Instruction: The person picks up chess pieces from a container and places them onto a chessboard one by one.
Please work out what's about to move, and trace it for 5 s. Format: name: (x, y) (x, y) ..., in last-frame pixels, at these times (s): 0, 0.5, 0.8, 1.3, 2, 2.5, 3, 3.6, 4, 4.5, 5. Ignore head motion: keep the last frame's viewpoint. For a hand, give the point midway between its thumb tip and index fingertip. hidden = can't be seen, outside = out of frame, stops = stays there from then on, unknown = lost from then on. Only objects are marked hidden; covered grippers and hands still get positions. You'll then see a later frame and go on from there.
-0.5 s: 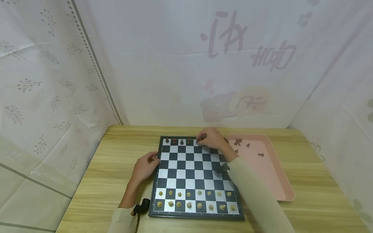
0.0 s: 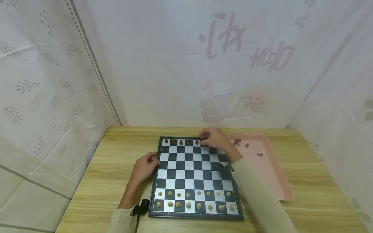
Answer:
dark brown pawn: (235, 151) (235, 151) (235, 151) (235, 151) (236, 151) (235, 150) (236, 150) (236, 150) (236, 148) (232, 144) (216, 140)
right hand: (206, 140) (217, 136) (228, 134) (241, 141) (244, 151) (244, 151) (243, 152) (243, 151) (244, 149) (238, 144) (222, 141)

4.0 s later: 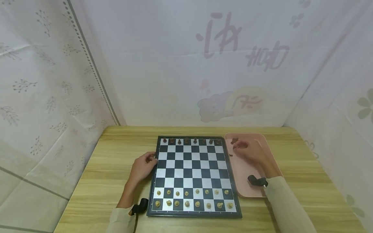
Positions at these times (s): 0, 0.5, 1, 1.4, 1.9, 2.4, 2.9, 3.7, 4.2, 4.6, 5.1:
dark brown pawn: (234, 147) (230, 142) (214, 138) (202, 138) (190, 142) (178, 145) (170, 147) (164, 148) stops
right hand: (241, 147) (236, 143) (221, 140) (209, 140) (196, 143) (184, 147) (176, 148) (171, 149) (171, 149) (176, 148) (198, 143)

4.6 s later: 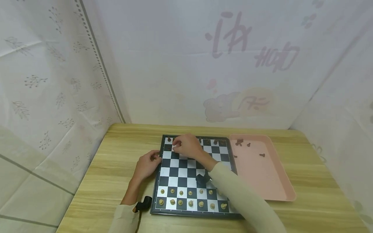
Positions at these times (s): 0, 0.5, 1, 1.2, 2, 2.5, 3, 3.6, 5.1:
right hand: (180, 147) (203, 143) (233, 143) (243, 142) (281, 151) (284, 149) (286, 147) (283, 151) (256, 145)

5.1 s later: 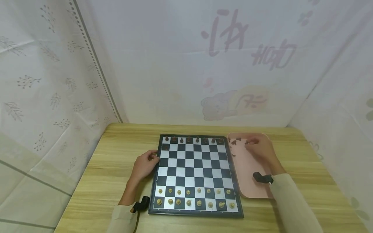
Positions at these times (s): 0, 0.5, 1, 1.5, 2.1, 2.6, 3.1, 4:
dark brown pawn: (247, 143) (246, 143) (246, 142) (241, 141) (230, 137) (216, 139) (203, 140) (184, 147)
right hand: (254, 143) (254, 144) (253, 143) (249, 140) (237, 138) (224, 139) (209, 141) (191, 149)

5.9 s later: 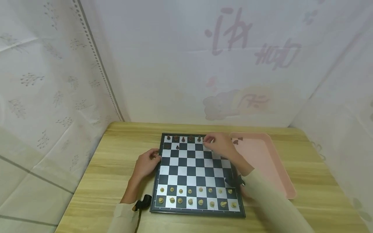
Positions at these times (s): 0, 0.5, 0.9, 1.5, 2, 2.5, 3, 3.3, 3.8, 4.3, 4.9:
right hand: (210, 143) (235, 140) (242, 143) (244, 154) (244, 154) (246, 151) stops

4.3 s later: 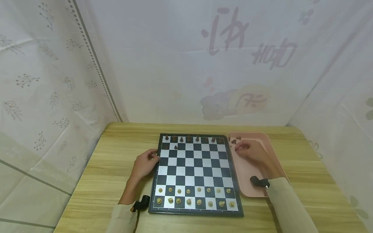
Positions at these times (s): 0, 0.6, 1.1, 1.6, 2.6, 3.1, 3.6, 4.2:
dark brown pawn: (236, 150) (236, 149) (236, 148) (236, 148) (235, 146) (232, 145) (227, 143) (217, 143)
right hand: (244, 151) (244, 150) (244, 149) (244, 149) (242, 147) (240, 145) (234, 143) (224, 144)

